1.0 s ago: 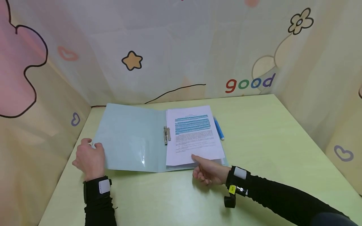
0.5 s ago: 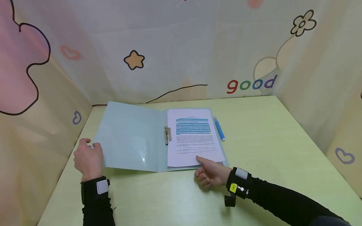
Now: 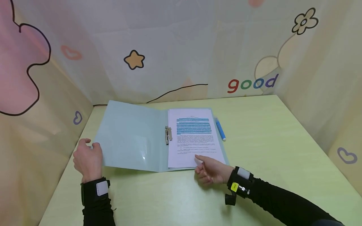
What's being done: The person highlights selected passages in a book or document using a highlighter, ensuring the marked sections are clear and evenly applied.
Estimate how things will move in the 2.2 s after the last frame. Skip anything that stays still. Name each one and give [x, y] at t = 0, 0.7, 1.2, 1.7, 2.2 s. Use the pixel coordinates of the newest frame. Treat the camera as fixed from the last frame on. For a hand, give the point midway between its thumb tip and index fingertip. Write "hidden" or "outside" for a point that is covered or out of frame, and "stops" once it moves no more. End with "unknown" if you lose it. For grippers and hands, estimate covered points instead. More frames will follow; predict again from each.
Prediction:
light blue folder: [135, 137] [137, 132] [146, 127] [159, 134] [188, 121]
left hand: [99, 140] [112, 120] [136, 117] [159, 121] [178, 131]
right hand: [198, 159] [218, 126] [219, 125] [220, 128] [224, 126]

